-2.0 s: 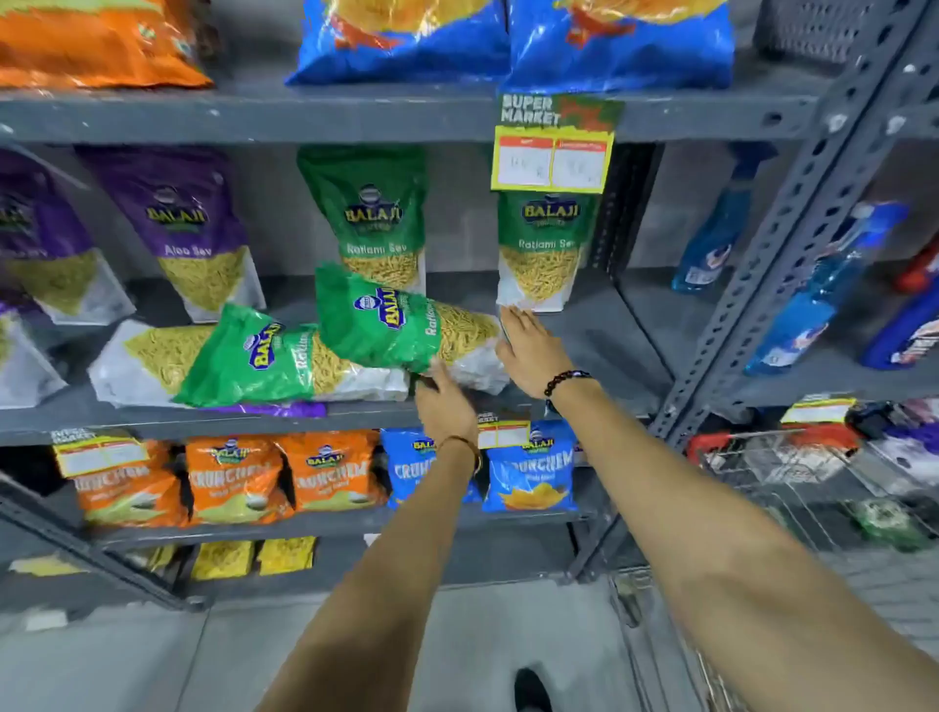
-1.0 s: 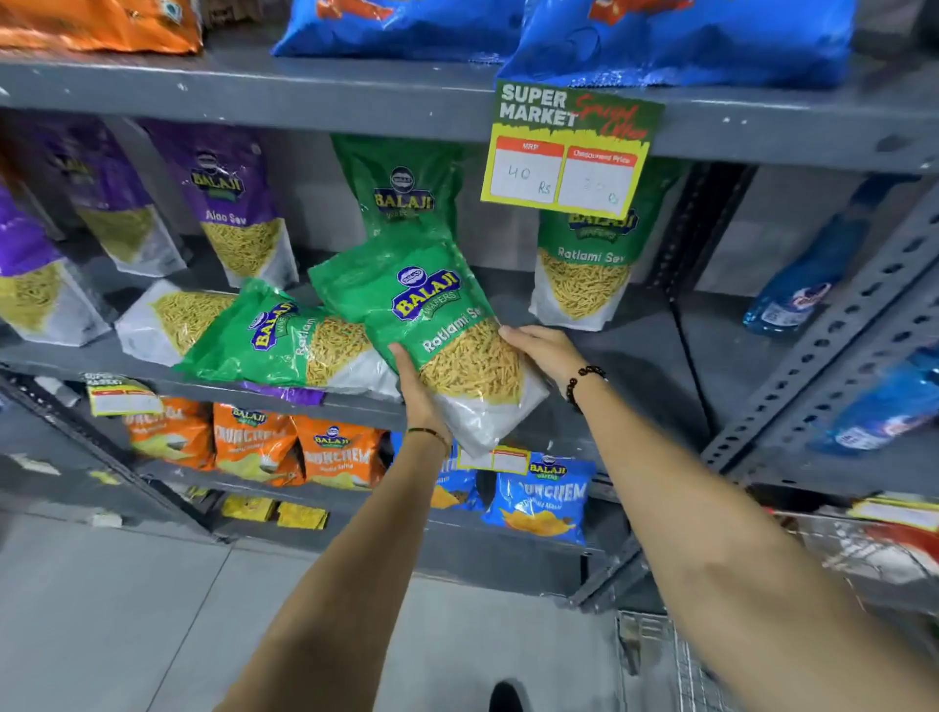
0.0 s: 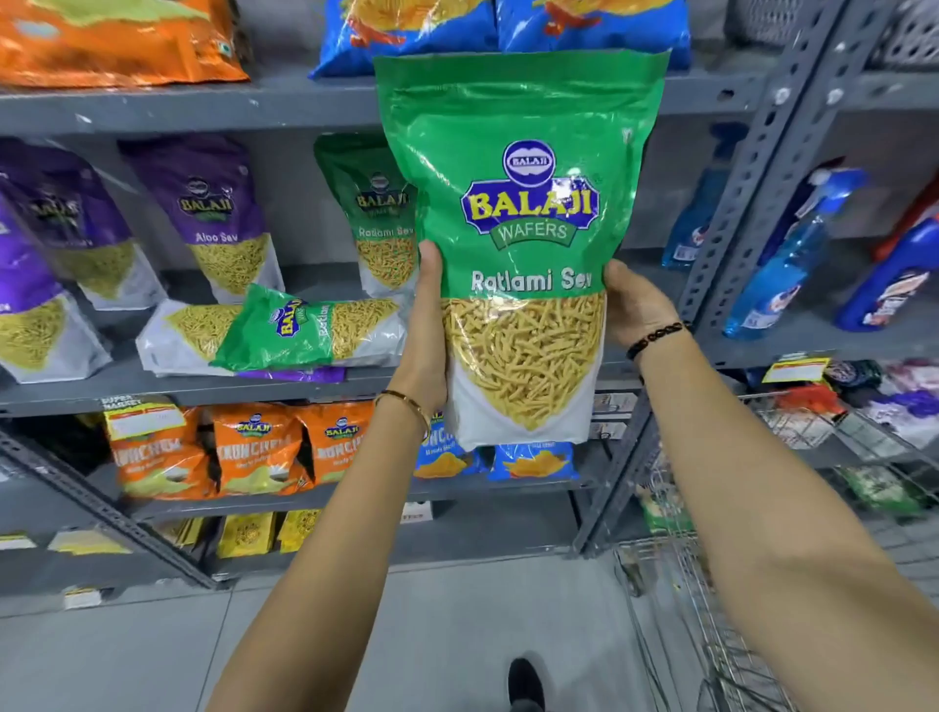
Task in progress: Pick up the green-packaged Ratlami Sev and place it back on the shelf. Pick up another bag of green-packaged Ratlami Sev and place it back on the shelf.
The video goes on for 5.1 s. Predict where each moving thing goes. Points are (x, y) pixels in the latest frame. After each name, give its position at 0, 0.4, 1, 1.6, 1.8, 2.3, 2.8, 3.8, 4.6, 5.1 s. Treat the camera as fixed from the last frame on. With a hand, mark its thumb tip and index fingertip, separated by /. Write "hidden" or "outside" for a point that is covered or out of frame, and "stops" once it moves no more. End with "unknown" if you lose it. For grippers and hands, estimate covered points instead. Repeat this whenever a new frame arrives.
green Ratlami Sev bag: (521, 257) (543, 299) (564, 258) stops
green Ratlami Sev bag: (311, 332) (311, 332) (311, 332) (311, 332) (311, 332) (315, 329) (323, 331) (318, 273) (380, 256) (390, 256)
left hand: (433, 247)/(474, 245) (491, 281)/(528, 294) (518, 254)/(532, 255) (449, 308)/(458, 331) (385, 336)/(406, 360) (301, 343)/(333, 363) (308, 342)/(342, 358) (269, 264)/(301, 287) (350, 265)/(363, 269) (364, 271)/(371, 268)
right hand: (608, 271)/(559, 259) (588, 303)/(573, 295) (605, 256)/(604, 245) (556, 311)/(563, 319) (475, 319)/(482, 324) (353, 287)/(368, 279) (346, 304)/(369, 308) (415, 310)/(392, 297) (437, 281)/(441, 277) (442, 286)/(438, 279)

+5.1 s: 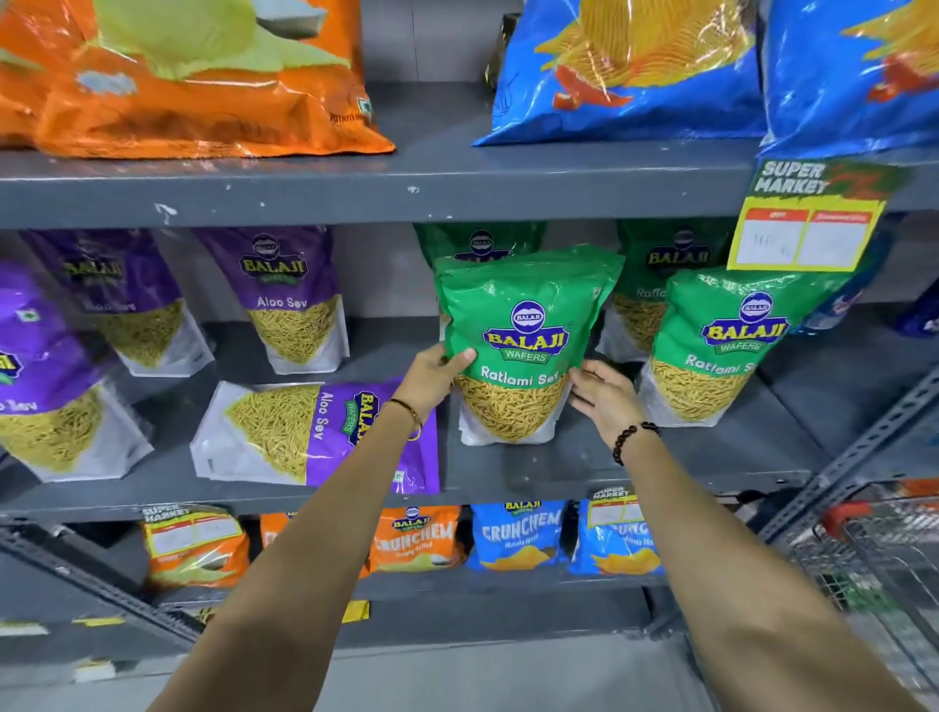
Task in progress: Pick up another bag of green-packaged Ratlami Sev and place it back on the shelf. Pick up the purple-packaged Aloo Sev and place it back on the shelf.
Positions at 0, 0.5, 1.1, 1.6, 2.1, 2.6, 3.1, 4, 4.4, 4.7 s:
purple Aloo Sev bag: (315, 435) (304, 442) (238, 455) (245, 450) (153, 455) outside (128, 410) (234, 350) (228, 359) (220, 367)
left hand: (473, 357)/(476, 349) (298, 383)/(286, 367) (259, 413)/(243, 428) (266, 425)/(256, 422) (209, 485)/(238, 457) (18, 562)/(118, 504) (197, 462)/(219, 424) (254, 449)/(247, 414) (248, 455)/(240, 425) (244, 461)/(235, 431)
right hand: (567, 376)/(563, 369) (529, 443)/(534, 441) (340, 450)/(356, 471) (325, 442)/(339, 454) (279, 449)/(294, 436) (202, 470)/(202, 426) (278, 403)/(289, 393) (309, 442)/(329, 399) (292, 449)/(321, 407) (290, 456)/(318, 413)

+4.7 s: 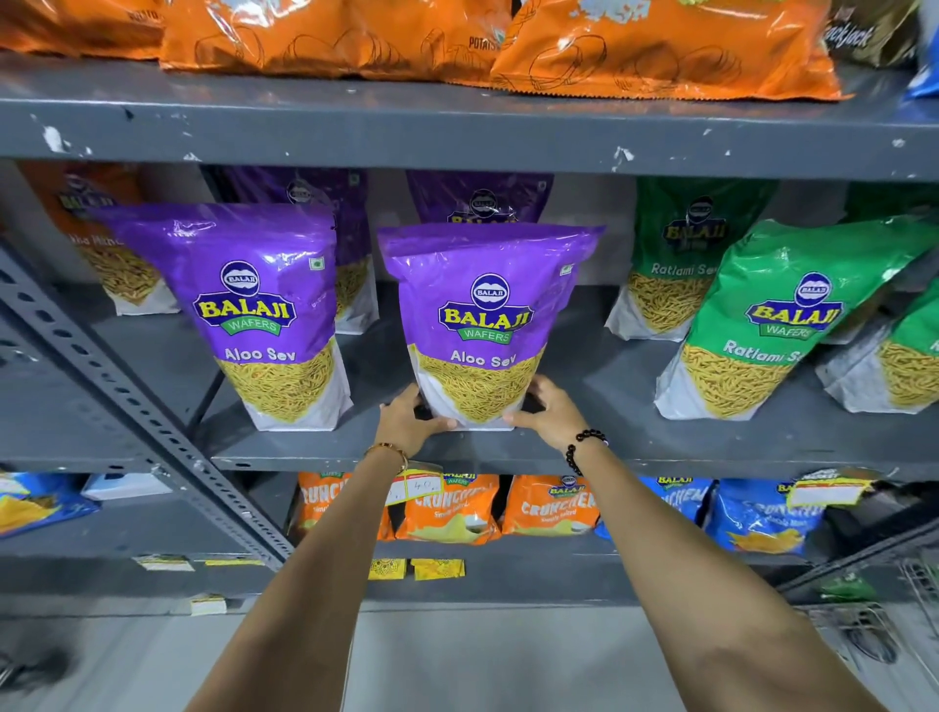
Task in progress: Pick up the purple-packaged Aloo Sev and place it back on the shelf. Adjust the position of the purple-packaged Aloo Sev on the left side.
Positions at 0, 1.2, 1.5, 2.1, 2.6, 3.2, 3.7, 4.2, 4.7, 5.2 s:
purple Aloo Sev bag: (252, 320) (252, 320) (252, 320) (252, 320) (252, 320) (277, 317) (287, 316) (299, 342) stops
left hand: (456, 421)/(434, 392) (451, 418)/(429, 389) (443, 431)/(420, 396) (296, 455)/(265, 426) (276, 430)/(238, 396) (269, 424)/(261, 398) (270, 428)/(263, 397) (269, 442)/(258, 417) (488, 457)/(479, 430) (692, 417)/(646, 380)
right hand: (501, 419)/(514, 378) (500, 416)/(511, 378) (501, 430)/(520, 383) (413, 464)/(446, 438) (309, 430)/(361, 389) (317, 422)/(347, 391) (319, 423)/(342, 394) (333, 440)/(364, 408) (597, 462)/(619, 453) (734, 426)/(778, 396)

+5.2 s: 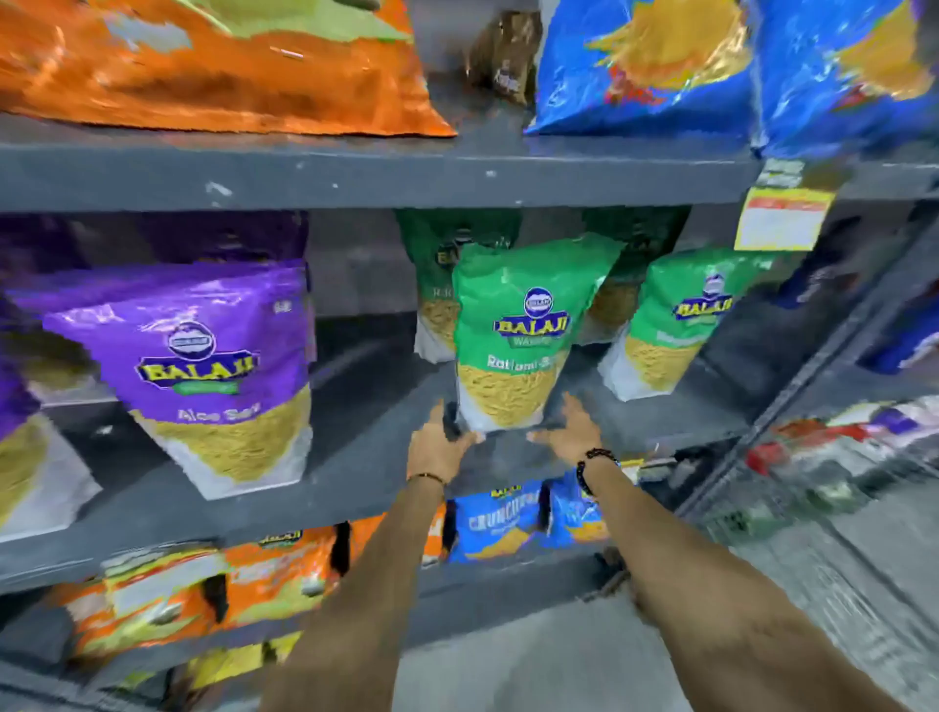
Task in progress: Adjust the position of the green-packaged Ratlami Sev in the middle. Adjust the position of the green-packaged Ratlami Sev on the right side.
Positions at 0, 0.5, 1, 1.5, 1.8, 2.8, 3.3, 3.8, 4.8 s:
green Ratlami Sev bag: (521, 335) (512, 340) (503, 346) stops
left hand: (481, 434)/(443, 403) (490, 437)/(462, 410) (479, 442)/(451, 418) (477, 447)/(451, 423) (477, 447)/(450, 422) (487, 476)/(445, 440) (620, 439)/(581, 412) (637, 402)/(589, 372) (651, 415)/(619, 397)
right hand: (524, 435)/(563, 400) (519, 434)/(531, 401) (514, 439)/(523, 410) (515, 441)/(525, 411) (515, 442)/(525, 413) (568, 460)/(577, 416) (673, 421)/(692, 396) (663, 397)/(666, 362) (680, 413)/(675, 381)

